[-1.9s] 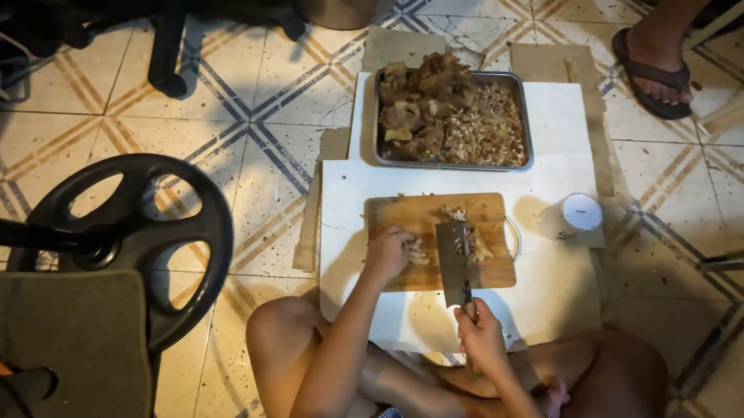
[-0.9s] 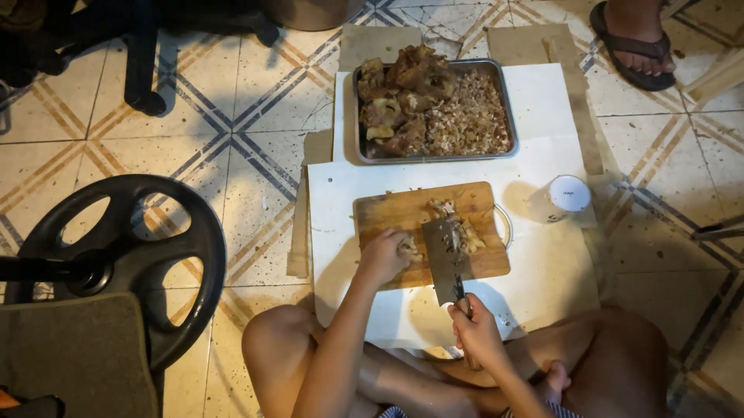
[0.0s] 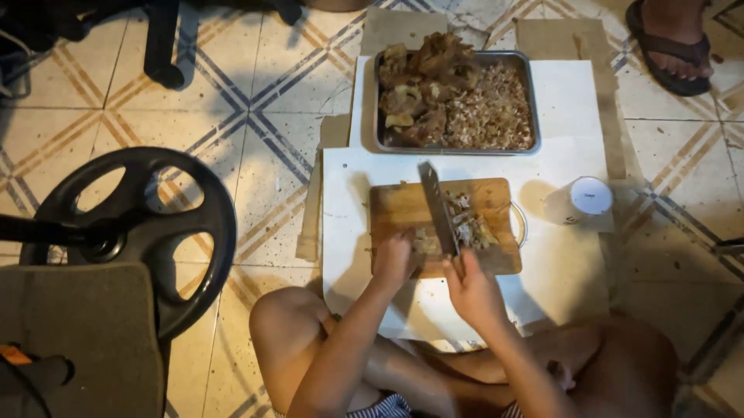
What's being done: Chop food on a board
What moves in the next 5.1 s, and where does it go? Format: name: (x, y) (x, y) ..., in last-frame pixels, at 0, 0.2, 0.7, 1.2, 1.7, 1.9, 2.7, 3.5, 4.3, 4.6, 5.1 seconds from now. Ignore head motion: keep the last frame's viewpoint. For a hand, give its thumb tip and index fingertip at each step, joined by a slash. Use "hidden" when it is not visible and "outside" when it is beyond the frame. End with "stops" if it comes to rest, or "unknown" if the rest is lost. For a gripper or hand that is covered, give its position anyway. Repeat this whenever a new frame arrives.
metal cleaver: (439, 215) (427, 229) (423, 225) (422, 229) (421, 224) (426, 211) (423, 215) (422, 214) (405, 221) (418, 196) (416, 212)
piece of cooked meat: (423, 243) (419, 245) (417, 242) (414, 245) (413, 239) (414, 239) (413, 240) (415, 244) (405, 236) (411, 238) (412, 239)
left hand: (418, 250)/(414, 232) (413, 252)/(411, 239) (410, 250)/(410, 240) (410, 245)/(410, 242) (407, 243)/(409, 241) (408, 242)/(409, 240) (403, 243)/(409, 241) (403, 241)/(407, 240) (394, 239)/(403, 243) (393, 236)/(399, 240) (400, 239)/(403, 241)
right hand: (445, 265)/(454, 266) (435, 274)/(445, 270) (432, 265)/(442, 270) (432, 269)/(441, 271) (426, 269)/(437, 271) (437, 256)/(445, 261) (425, 263)/(436, 263) (435, 252)/(443, 257) (418, 261)/(428, 266) (429, 243)/(436, 247) (430, 253)/(437, 259)

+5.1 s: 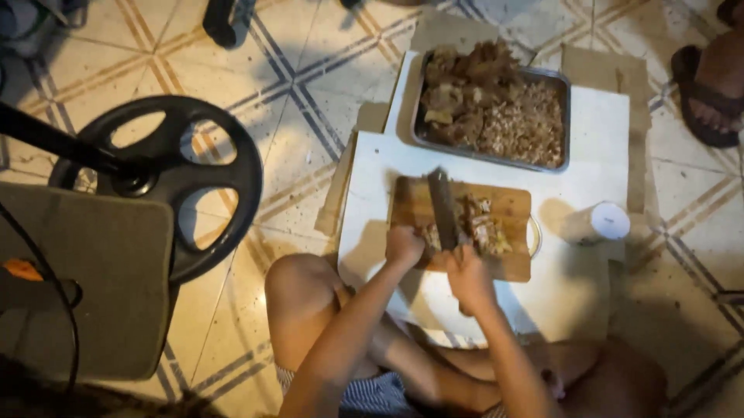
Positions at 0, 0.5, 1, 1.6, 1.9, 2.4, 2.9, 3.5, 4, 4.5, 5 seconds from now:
metal cleaver: (443, 211) (425, 220) (421, 194) (496, 278) (478, 286) (475, 278) (476, 262) (474, 236) (475, 207) (459, 218) (451, 225)
piece of cooked meat: (429, 238) (416, 240) (416, 238) (451, 245) (448, 247) (451, 250) (453, 250) (437, 239) (436, 242) (437, 240) (430, 243)
left hand: (417, 236)/(420, 239) (408, 232)/(409, 231) (412, 244)/(417, 237) (433, 242)/(459, 235) (425, 238)/(454, 233) (428, 246)/(453, 241) (442, 262)/(451, 247) (449, 262)/(431, 241) (429, 261)/(431, 227) (425, 255)/(430, 231) (421, 246)/(424, 244)
right hand: (450, 253)/(454, 261) (425, 257)/(434, 260) (426, 231)/(435, 240) (496, 326)/(512, 344) (476, 333)/(492, 350) (467, 325)/(476, 335) (463, 309)/(472, 321) (479, 283)/(480, 281) (469, 259)/(474, 259) (459, 266)/(465, 269) (456, 270)/(460, 269)

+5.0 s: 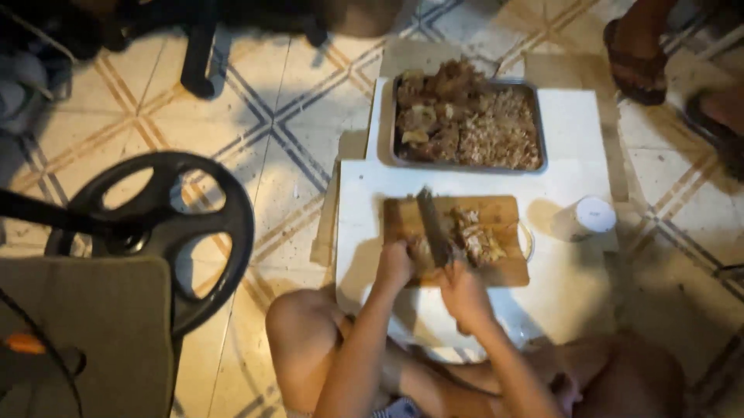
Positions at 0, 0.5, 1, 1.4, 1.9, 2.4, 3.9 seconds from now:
metal cleaver: (434, 229) (427, 230) (431, 225) (416, 223) (415, 230) (416, 224) (446, 209)
right hand: (444, 272)/(449, 271) (438, 268)/(445, 269) (441, 269)/(447, 270) (429, 271)/(437, 275) (430, 276)/(437, 277) (431, 272)/(438, 275) (449, 254)/(459, 262)

